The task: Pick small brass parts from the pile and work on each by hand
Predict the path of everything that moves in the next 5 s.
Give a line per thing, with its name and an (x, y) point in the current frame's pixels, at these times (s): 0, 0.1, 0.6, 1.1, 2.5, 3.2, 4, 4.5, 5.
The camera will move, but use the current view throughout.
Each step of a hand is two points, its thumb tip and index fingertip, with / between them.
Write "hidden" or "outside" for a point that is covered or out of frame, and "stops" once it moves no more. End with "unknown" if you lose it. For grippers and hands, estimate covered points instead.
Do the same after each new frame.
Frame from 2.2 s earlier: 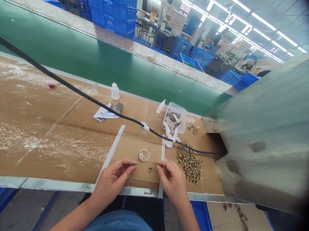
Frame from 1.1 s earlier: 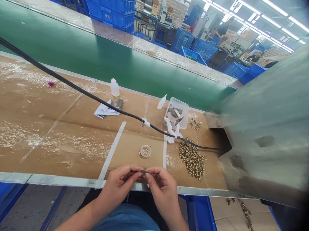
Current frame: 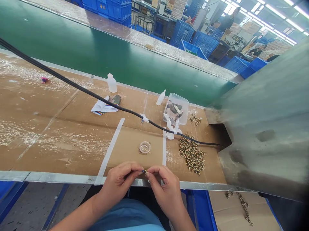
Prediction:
small brass clasp part: (144, 171) (145, 172) (145, 173) (145, 174) (144, 175) (144, 175) (145, 175) (146, 178) (148, 178)
left hand: (139, 172)/(142, 172) (139, 173)/(143, 173) (138, 175)/(144, 176) (139, 174)/(143, 177) (140, 174)/(142, 179) (139, 174)/(143, 179) (140, 175)/(144, 178) (144, 177)/(145, 180) (150, 178)/(148, 184)

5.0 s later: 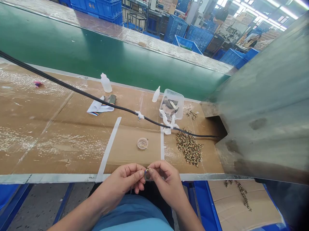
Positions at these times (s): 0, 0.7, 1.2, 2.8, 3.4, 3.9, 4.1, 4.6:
small brass clasp part: (146, 172) (146, 171) (164, 159) (127, 118) stops
left hand: (148, 171)/(146, 178) (147, 172)/(147, 178) (146, 170)/(144, 163) (126, 137)/(125, 132) (129, 156)/(128, 148) stops
right hand: (151, 170)/(148, 172) (150, 168)/(148, 173) (172, 158)/(169, 160) (183, 156)/(180, 156) (184, 150)/(181, 147) (183, 151)/(179, 149) (183, 151)/(179, 149) (184, 151)/(183, 154)

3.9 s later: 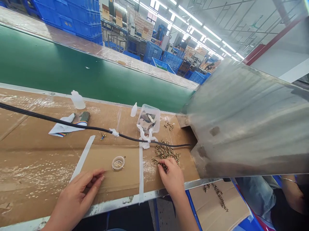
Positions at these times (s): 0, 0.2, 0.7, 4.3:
left hand: (103, 182)/(104, 172) (102, 182)/(104, 173) (101, 181)/(104, 174) (121, 199)/(125, 198)
right hand: (162, 165)/(158, 163) (161, 165)/(158, 163) (162, 165)/(162, 169) unknown

